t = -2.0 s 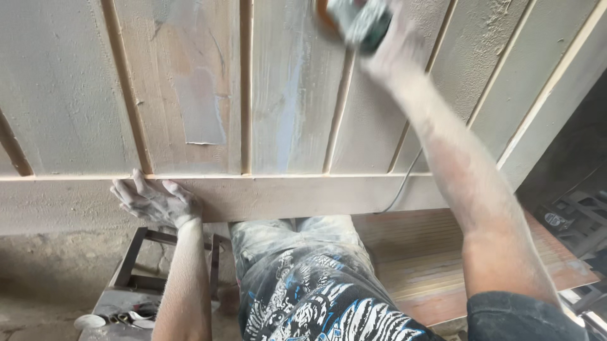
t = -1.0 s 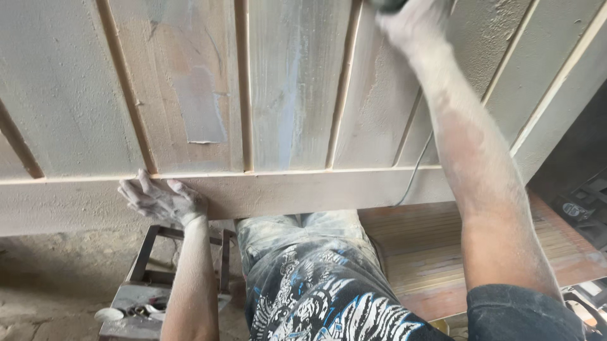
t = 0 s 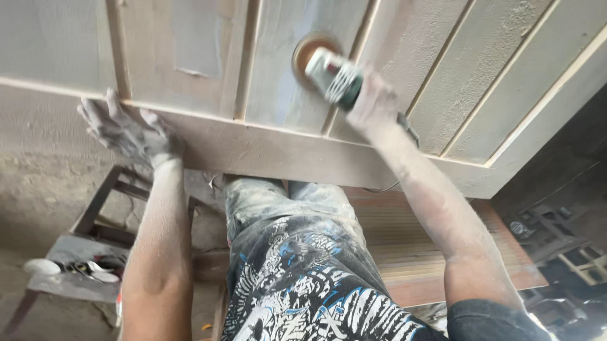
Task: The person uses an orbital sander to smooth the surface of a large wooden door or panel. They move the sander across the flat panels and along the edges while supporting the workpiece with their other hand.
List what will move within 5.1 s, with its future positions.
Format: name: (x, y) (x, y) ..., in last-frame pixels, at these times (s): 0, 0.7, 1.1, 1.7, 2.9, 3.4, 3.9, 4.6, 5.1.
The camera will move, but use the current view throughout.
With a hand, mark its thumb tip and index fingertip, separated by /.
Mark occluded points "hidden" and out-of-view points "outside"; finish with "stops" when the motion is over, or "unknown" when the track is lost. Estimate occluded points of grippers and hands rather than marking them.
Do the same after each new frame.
green and white corded disc sander: (334, 76) (313, 92) (349, 62) (309, 82) (284, 79) (353, 86) (372, 27) (340, 65) outside
left hand: (146, 113)/(108, 92) (142, 108)/(107, 91) (151, 88)/(105, 85) (152, 88)/(106, 92) (147, 88)/(99, 97) (146, 86)/(98, 93) (144, 87)/(103, 69) (176, 61)/(123, 26) (186, 30)/(126, 1)
right hand: (336, 94)/(360, 74) (323, 108)/(341, 85) (341, 86)/(369, 57) (320, 106)/(336, 81) (292, 105)/(311, 76) (349, 114)/(369, 92) (364, 54)/(395, 24) (350, 86)/(372, 55) (387, 1)/outside

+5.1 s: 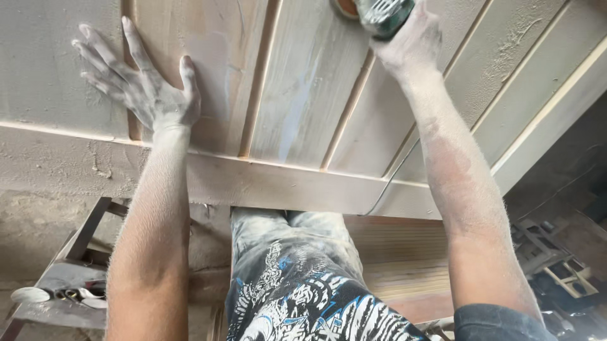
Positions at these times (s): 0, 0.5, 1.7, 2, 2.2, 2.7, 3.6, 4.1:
green and white corded disc sander: (381, 11) (370, 44) (345, 32) outside outside outside outside outside
left hand: (181, 54)/(123, 25) (181, 47)/(119, 17) (186, 45)/(123, 8) (187, 46)/(127, 10) (188, 45)/(128, 11) (184, 39)/outside (186, 30)/outside (183, 26)/outside
right hand: (377, 33)/(405, 3) (358, 68)/(386, 41) (355, 50)/(384, 16) outside (387, 4)/outside outside outside outside

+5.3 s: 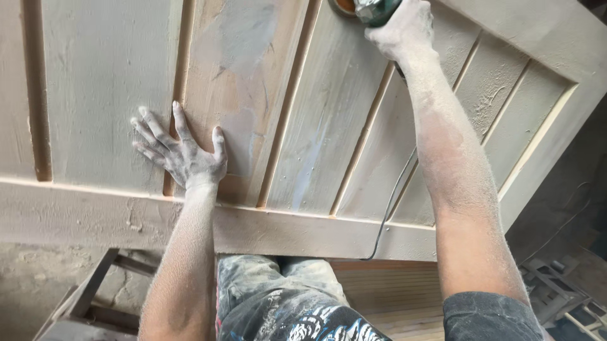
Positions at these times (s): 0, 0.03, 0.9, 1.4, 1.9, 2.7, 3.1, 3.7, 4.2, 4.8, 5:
green and white corded disc sander: (372, 9) (372, 12) (364, 46) (347, 63) (375, 24) (400, 58) (425, 31) hidden hidden (413, 30) (381, 37)
left hand: (218, 127)/(172, 101) (218, 128)/(172, 101) (215, 128)/(170, 105) (216, 130)/(171, 105) (214, 130)/(171, 106) (211, 130)/(168, 107) (212, 131)/(170, 109) (212, 132)/(170, 112) (214, 134)/(172, 113) stops
right hand: (374, 36)/(399, 8) (372, 36)/(396, 8) (361, 79)/(389, 50) (351, 94)/(376, 63) (375, 40)/(396, 21) (394, 89)/(424, 68) (416, 50)/(442, 32) (376, 40)/(391, 32) (377, 44)/(391, 32) (403, 45)/(423, 31) (376, 52)/(399, 31)

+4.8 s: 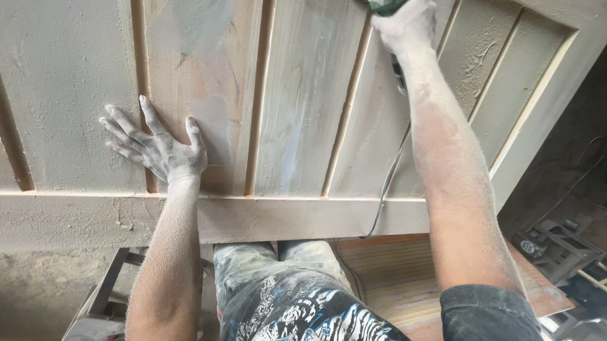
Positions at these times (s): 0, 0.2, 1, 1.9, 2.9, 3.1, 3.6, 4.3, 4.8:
green and white corded disc sander: (385, 5) (352, 12) (320, 30) (258, 130) (264, 166) (267, 173) (214, 165) (269, 164) (254, 158)
left hand: (186, 120)/(138, 99) (188, 120)/(141, 97) (188, 135)/(133, 123) (90, 194)/(58, 196) unknown
right hand: (376, 21)/(396, 5) (348, 29)/(371, 6) (319, 55)/(343, 17) (263, 159)/(268, 127) (269, 189)/(277, 164) (268, 193)/(278, 167) (223, 188)/(226, 161) (272, 187)/(279, 164) (260, 182)/(266, 157)

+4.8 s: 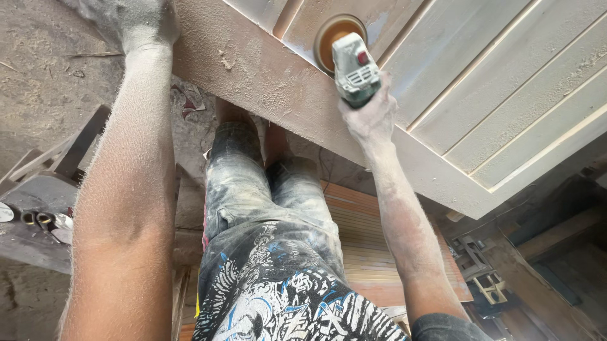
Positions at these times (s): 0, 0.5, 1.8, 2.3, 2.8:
green and white corded disc sander: (355, 68) (311, 38) (345, 62) (315, 45) (390, 25)
right hand: (344, 98)/(370, 76) (310, 73)/(338, 44) (336, 91)/(364, 66) (310, 78)/(337, 53) (369, 31)/(401, 10)

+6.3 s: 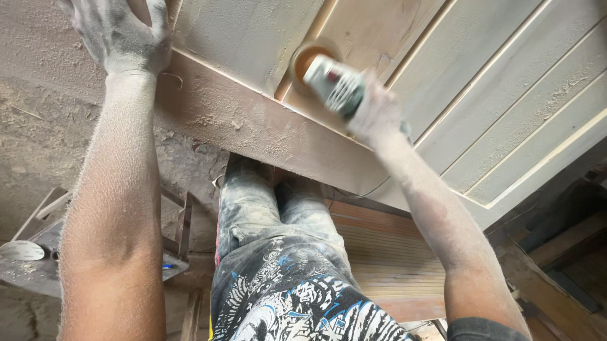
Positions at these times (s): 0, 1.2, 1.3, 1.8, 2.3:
green and white corded disc sander: (332, 83) outside outside outside (376, 42)
left hand: (149, 3)/outside outside outside outside outside
right hand: (338, 103)/(364, 81) outside (371, 20)/outside (404, 31)/(446, 7) (365, 68)/(402, 50)

